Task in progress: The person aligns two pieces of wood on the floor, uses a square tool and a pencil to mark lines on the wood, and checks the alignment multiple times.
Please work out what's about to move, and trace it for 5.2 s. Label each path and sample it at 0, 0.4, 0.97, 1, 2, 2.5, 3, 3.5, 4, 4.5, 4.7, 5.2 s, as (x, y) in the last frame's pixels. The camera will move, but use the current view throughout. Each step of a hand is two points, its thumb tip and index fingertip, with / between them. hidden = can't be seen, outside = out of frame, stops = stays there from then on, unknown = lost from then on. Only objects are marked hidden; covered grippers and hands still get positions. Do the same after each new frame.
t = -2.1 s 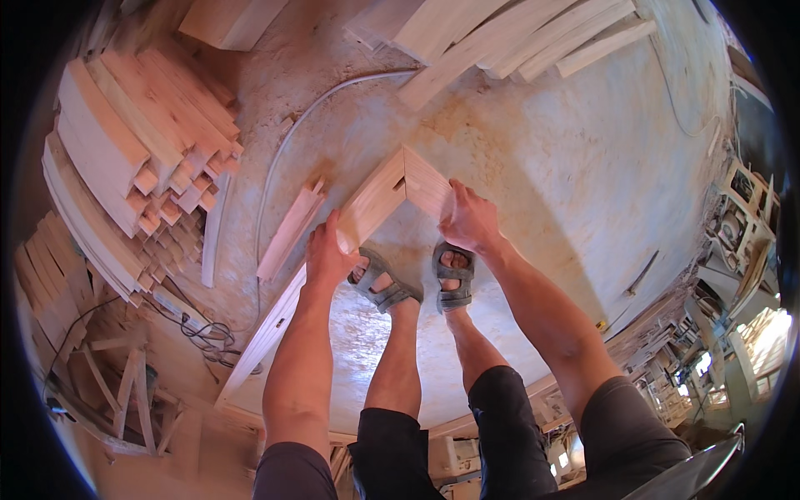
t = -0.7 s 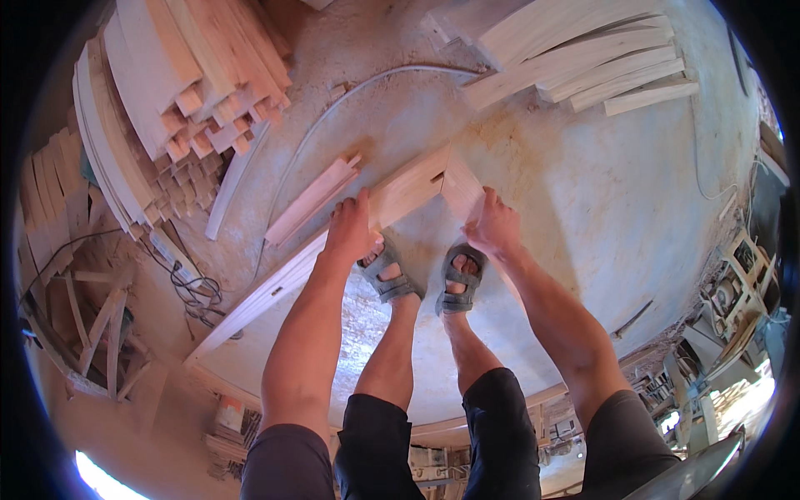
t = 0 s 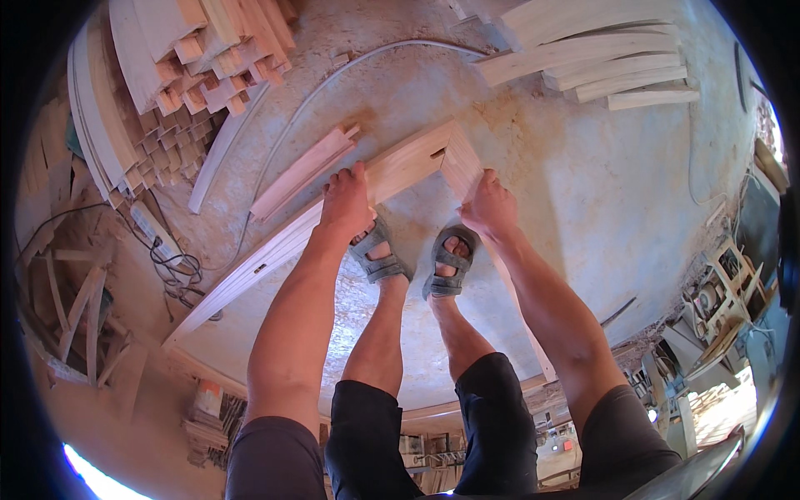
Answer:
large wooden frame: (440, 144) (167, 336) stops
left hand: (369, 213)/(358, 167) (380, 206)/(357, 158) (368, 428)/(350, 412) (367, 436)/(349, 420) (318, 471)/(316, 462) (272, 464)/(275, 455) (220, 431)/(223, 426) (186, 391)/(191, 387) (167, 340)/(167, 340) stops
right hand: (469, 204)/(486, 183) (468, 210)/(494, 181) (499, 450)/(500, 428) (496, 446)/(498, 423) (307, 457)/(305, 446) (229, 437)/(228, 427) (161, 415)/(159, 406) (144, 364)/(144, 360) (168, 336)/(167, 328) stops

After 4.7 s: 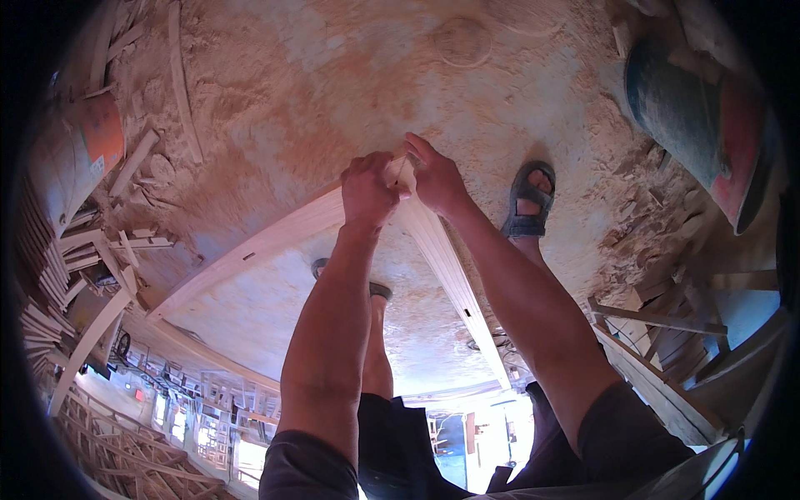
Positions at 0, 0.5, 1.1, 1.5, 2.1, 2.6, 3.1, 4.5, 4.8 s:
large wooden frame: (400, 175) (403, 176) (404, 176) (156, 307) stops
left hand: (404, 192)/(392, 156) (401, 194)/(396, 151) (401, 188)/(400, 143) (411, 303)/(391, 275) (386, 412)/(386, 399) (320, 441)/(322, 429) (280, 446)/(288, 435) (194, 390)/(194, 384) (186, 338)/(183, 336)
right hand: (419, 174)/(410, 136) (414, 190)/(421, 155) (411, 196)/(420, 164) (527, 263)/(531, 246) (572, 314)/(562, 299) (258, 413)/(247, 385) (207, 374)/(204, 357) (149, 366)/(151, 363) (148, 313)/(143, 306)

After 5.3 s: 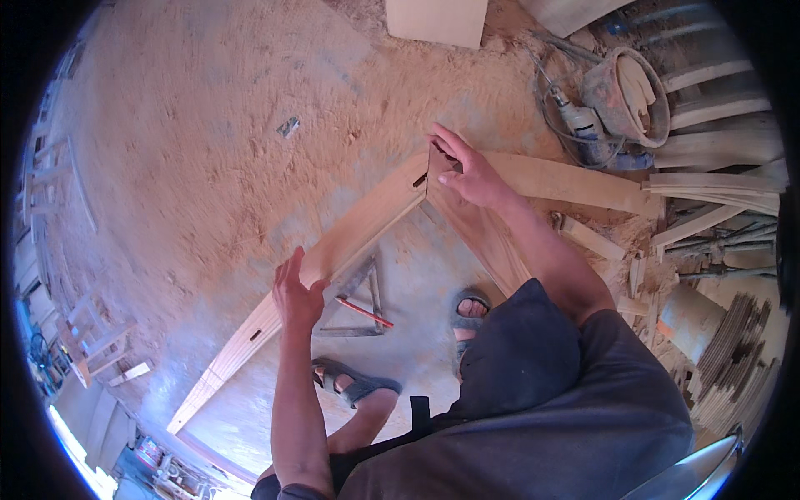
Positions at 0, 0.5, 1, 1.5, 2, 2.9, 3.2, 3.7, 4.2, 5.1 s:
metal triangle square: (356, 307) (356, 307) (356, 307) (356, 307) (362, 303) (326, 356) (329, 286) (337, 241) (363, 206) (375, 244)
red pencil: (365, 312) (365, 312) (365, 312) (358, 308) (436, 266) (440, 183) (434, 185) (448, 181) (478, 184) (495, 212)
left hand: (324, 284)/(299, 250) (317, 282)/(302, 245) (335, 270)/(309, 235) (359, 314)/(340, 301) (392, 327)/(375, 304) (277, 367)/(291, 361) (289, 288)/(300, 288) (303, 254)/(314, 257) (350, 255)/(350, 237) (338, 237)/(339, 247)
right hand: (443, 176)/(434, 126) (437, 175)/(426, 125) (417, 207)/(395, 189) (380, 320)/(380, 314) (445, 274)/(438, 270) (452, 206)/(448, 184) (449, 205)/(441, 177) (458, 201)/(449, 175) (471, 204)/(464, 205) (469, 236)/(465, 220)

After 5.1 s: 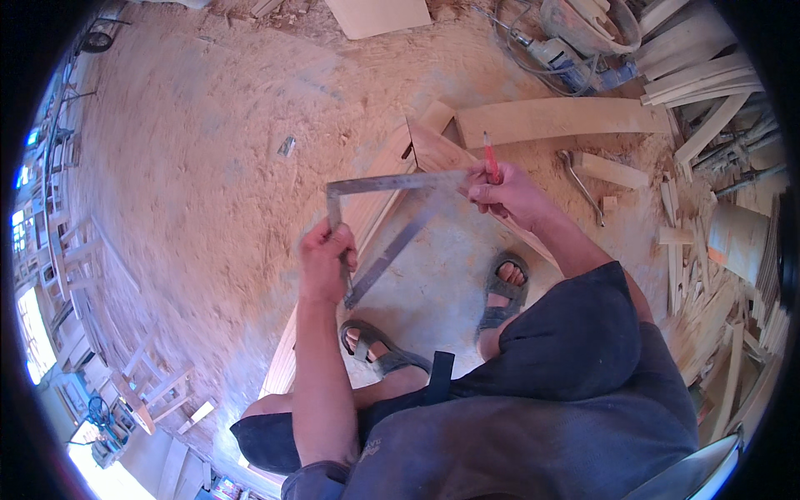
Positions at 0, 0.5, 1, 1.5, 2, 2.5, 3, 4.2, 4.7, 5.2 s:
metal triangle square: (381, 222) (306, 187) (293, 201) (317, 145) (358, 181) (353, 157) (351, 164) stops
red pencil: (491, 162) (499, 182) (491, 186) (492, 181) (481, 168) (441, 218) (369, 250) (357, 226) stops
left hand: (344, 224)/(347, 233) (274, 207)/(282, 204) (264, 217)/(273, 215) (328, 195)/(325, 176) (355, 231)/(361, 217) (333, 204)/(340, 193) (331, 205)/(339, 194) (394, 137)/(386, 134) (400, 141)/(392, 140) (399, 140)/(390, 142)
right hand: (472, 192)/(466, 179) (484, 200)/(480, 192) (480, 204)/(479, 198) (485, 200)/(481, 193) (477, 186)/(473, 185) (471, 213)/(455, 205) (391, 242)/(388, 212) (372, 227)/(376, 199) stops

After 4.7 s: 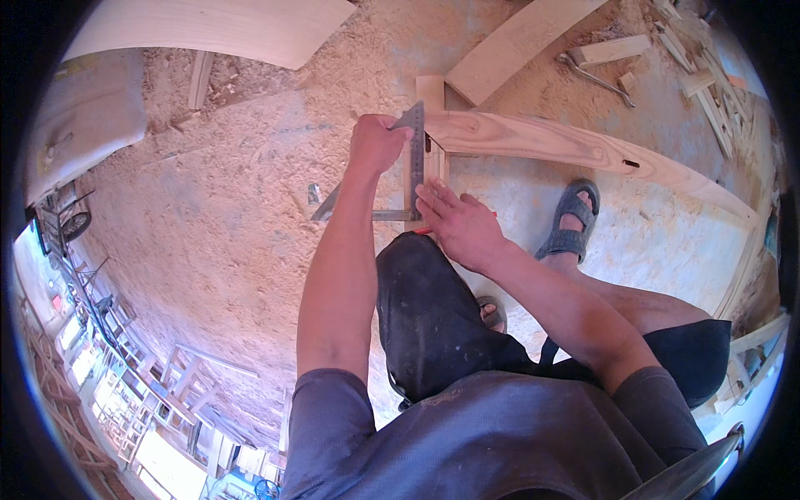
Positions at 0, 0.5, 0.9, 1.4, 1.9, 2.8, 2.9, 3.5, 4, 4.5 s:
red pencil: (425, 231) (424, 231) (423, 231) (424, 231) (434, 226) (499, 163) (473, 165) (465, 180) (455, 183) (455, 169)
right hand: (440, 228)/(426, 202) (438, 228)/(426, 203) (438, 227)/(426, 203) (439, 228)/(427, 203) (453, 223)/(442, 199) (463, 153)/(464, 158) (450, 167)/(457, 156) (450, 195)/(455, 184) (455, 191)/(449, 172) (439, 168)/(444, 166)

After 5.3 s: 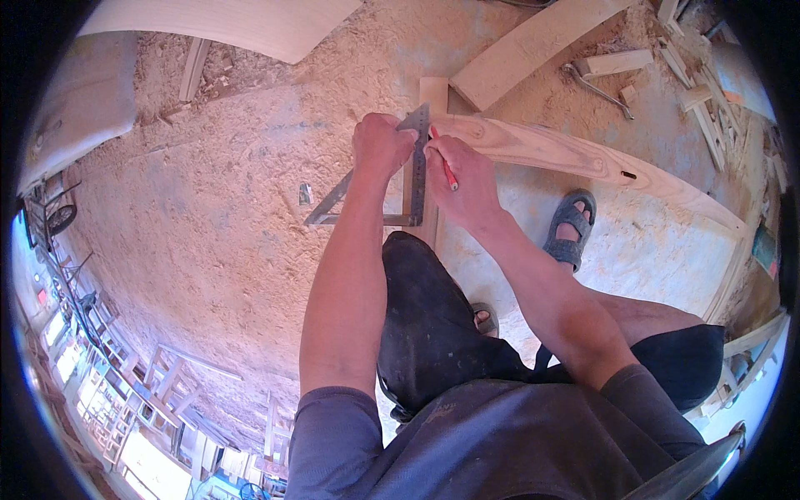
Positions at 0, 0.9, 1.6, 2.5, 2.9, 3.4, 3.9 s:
red pencil: (444, 159) (451, 214) (457, 210) (459, 190) (451, 169) (454, 163) (517, 129)
right hand: (431, 157)/(433, 156) (445, 217)/(440, 211) (445, 217)/(445, 205) (445, 197)/(446, 182) (438, 174)/(438, 159) (443, 167)/(439, 160) (507, 155)/(508, 118)

